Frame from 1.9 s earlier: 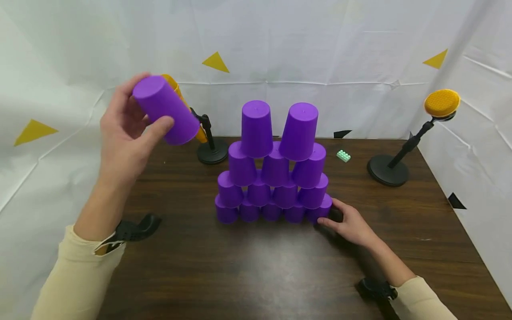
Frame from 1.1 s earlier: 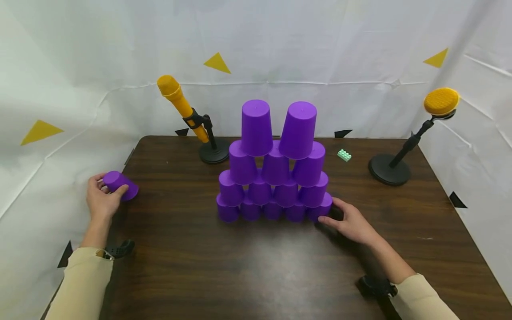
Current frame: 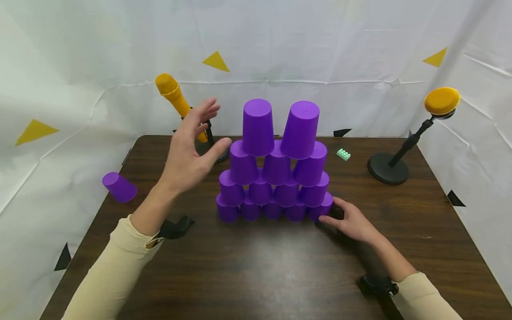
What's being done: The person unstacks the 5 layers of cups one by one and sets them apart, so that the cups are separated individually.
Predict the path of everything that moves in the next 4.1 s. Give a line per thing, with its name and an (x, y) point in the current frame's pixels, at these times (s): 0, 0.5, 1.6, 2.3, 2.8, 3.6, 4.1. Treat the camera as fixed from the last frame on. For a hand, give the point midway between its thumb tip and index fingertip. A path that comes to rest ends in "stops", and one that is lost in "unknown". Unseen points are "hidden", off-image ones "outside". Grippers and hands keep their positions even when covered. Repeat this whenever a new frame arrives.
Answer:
purple plastic cup: (258, 127) (258, 127) (143, 185) (140, 188) stops
left hand: (224, 122) (260, 122) (151, 181) (146, 183) (146, 160) (307, 124) (305, 123)

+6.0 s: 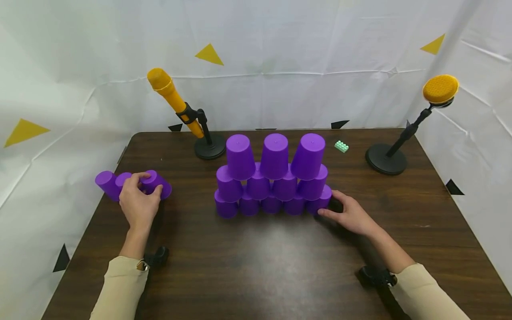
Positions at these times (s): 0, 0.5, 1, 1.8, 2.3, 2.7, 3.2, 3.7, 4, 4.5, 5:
purple plastic cup: (240, 156) (240, 156) (240, 156) (181, 151) (175, 178) (178, 183) stops
purple plastic cup: (274, 156) (274, 156) (274, 156) (274, 156) (274, 156) (274, 156) (274, 156) (274, 156) (274, 156) (251, 149) (194, 162)
left hand: (162, 179) (169, 153) (242, 151) (183, 148) (181, 174) (184, 179) (182, 172) (248, 151) (281, 152) (255, 145) (199, 158)

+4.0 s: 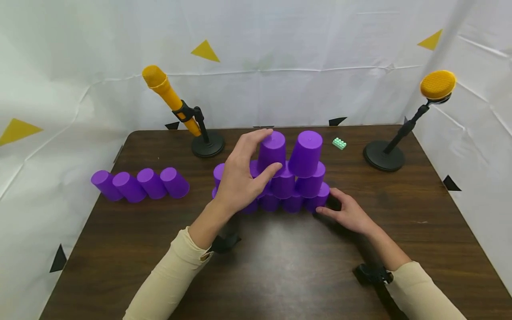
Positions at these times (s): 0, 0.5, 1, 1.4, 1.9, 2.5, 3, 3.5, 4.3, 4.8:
purple plastic cup: (272, 154) (248, 147) (191, 161) (198, 176) stops
purple plastic cup: (306, 154) (306, 154) (306, 154) (306, 154) (306, 154) (306, 154) (308, 154) (297, 154) (102, 209) (101, 209)
left hand: (278, 150) (251, 143) (196, 157) (205, 173) (204, 175) (247, 146) (315, 151) (303, 154) (109, 201) (106, 202)

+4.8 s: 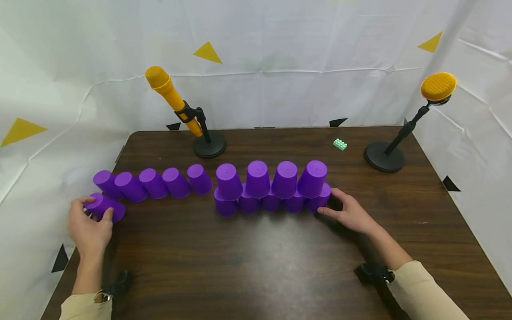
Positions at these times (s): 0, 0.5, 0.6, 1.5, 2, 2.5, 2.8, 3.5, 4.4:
purple plastic cup: (229, 181) (229, 181) (229, 181) (229, 181) (182, 187) (130, 207) stops
left hand: (109, 201) (105, 200) (102, 197) (237, 177) (187, 185) (135, 200) (136, 199) (131, 196) (264, 178)

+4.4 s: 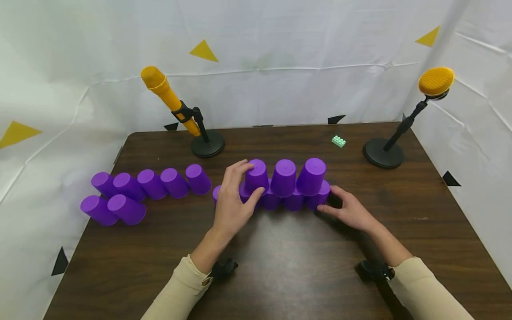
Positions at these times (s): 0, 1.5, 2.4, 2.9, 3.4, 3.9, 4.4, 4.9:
purple plastic cup: (257, 178) (149, 206) stops
purple plastic cup: (283, 178) (283, 178) (283, 178) (283, 178) (284, 178) (259, 180) (183, 191) (175, 203)
left hand: (261, 176) (156, 200) (153, 192) (255, 183) (291, 176) (264, 178) (187, 186) (182, 198)

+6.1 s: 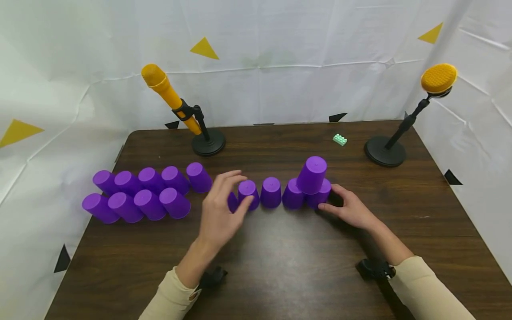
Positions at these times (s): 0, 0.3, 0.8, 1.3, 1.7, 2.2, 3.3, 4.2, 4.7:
purple plastic cup: (312, 175) (312, 175) (313, 176) (285, 179) (206, 182) (200, 195) stops
purple plastic cup: (231, 201) (231, 201) (231, 201) (231, 201) (231, 201) (231, 201) (231, 201) (226, 196) (177, 213)
left hand: (251, 187) (305, 186) (320, 175) (288, 178) (212, 181) (205, 190) (207, 188) (235, 192) (181, 207)

